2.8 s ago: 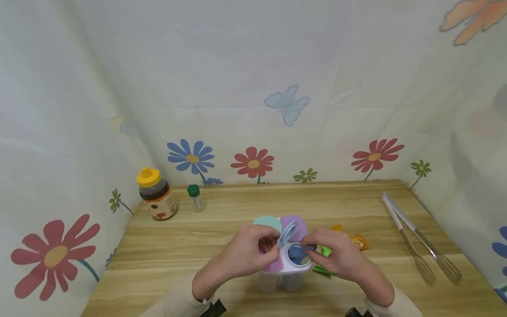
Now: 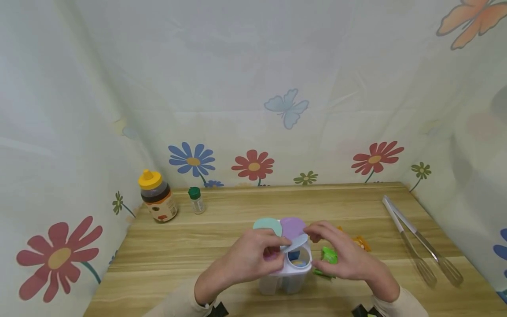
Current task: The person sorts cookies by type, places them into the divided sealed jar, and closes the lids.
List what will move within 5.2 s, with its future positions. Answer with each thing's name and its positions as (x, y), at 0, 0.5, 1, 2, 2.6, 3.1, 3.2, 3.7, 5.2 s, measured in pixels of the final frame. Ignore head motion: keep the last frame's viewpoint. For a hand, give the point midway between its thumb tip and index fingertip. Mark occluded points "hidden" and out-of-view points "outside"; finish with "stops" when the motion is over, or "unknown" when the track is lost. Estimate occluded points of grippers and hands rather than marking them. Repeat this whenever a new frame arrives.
left hand: (283, 250) (285, 260) (286, 262) (300, 264) (297, 265) (286, 262) (284, 262) (275, 257) (258, 243)

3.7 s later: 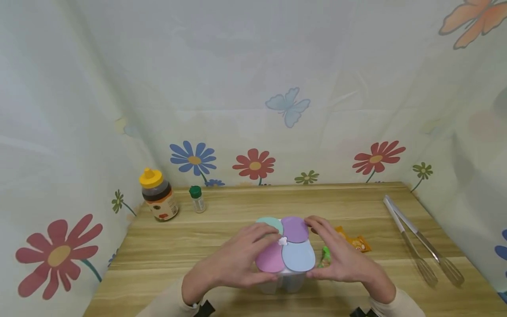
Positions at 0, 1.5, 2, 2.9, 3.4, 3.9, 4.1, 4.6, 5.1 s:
left hand: (276, 256) (259, 242) (260, 243) (263, 243) (265, 244) (267, 247) (268, 247) (271, 247) (267, 246)
right hand: (298, 243) (295, 243) (293, 242) (295, 239) (296, 236) (297, 235) (298, 234) stops

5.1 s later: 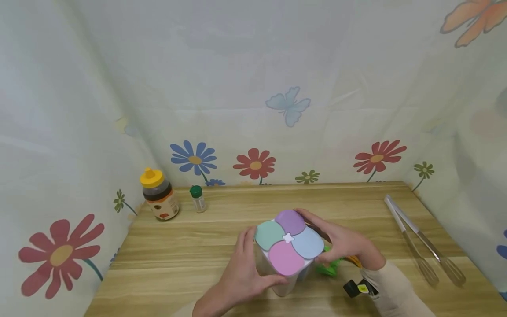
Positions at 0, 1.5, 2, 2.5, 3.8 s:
left hand: (267, 245) (265, 236) (269, 235) stops
right hand: (301, 231) (295, 245) (291, 246) (290, 246) (290, 241)

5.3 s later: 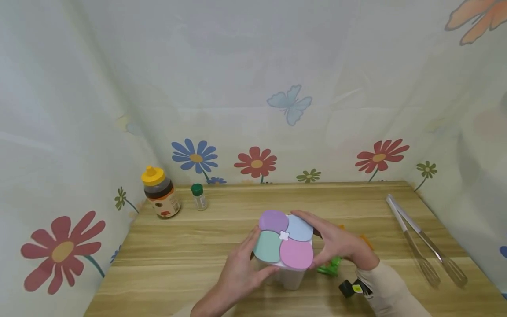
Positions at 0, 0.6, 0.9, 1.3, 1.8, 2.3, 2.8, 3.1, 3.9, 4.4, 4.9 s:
left hand: (265, 243) (265, 248) (266, 250) (266, 251) (265, 249) (277, 251) (291, 256) (296, 256) (300, 260) (299, 259) (295, 260)
right hand: (294, 235) (294, 234) (293, 234) (293, 234) (301, 231) (306, 229) (309, 228) (313, 231) (324, 234) (332, 230) (339, 233)

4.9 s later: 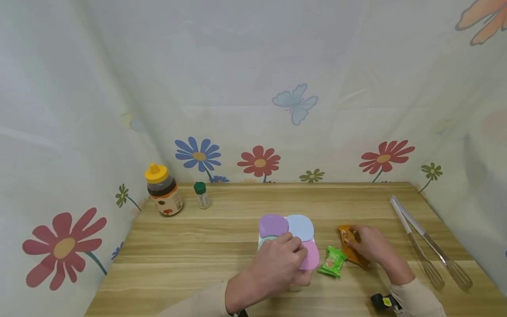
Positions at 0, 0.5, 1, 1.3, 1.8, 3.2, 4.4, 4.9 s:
orange cookie packet: (346, 234) (344, 234) (342, 233) (342, 234) (341, 232) (333, 236) (315, 243) (308, 247)
left hand: (298, 261) (298, 260) (301, 246) (301, 241) (300, 240) (298, 237) stops
right hand: (342, 234) (341, 234) (335, 230) (337, 233) (335, 227) (329, 232) (313, 240) (306, 245)

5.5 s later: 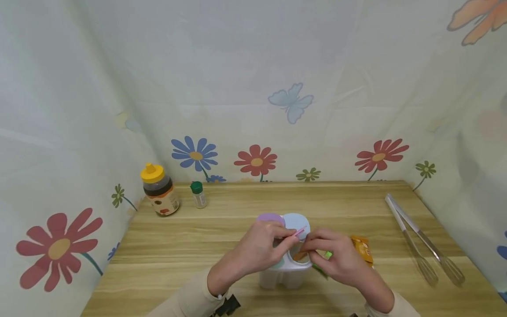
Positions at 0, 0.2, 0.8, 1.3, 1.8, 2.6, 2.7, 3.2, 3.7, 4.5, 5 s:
right hand: (300, 249) (299, 250) (302, 259) (305, 250) (312, 238) (329, 226) (330, 225) (334, 225) (339, 226) (344, 232) (345, 242)

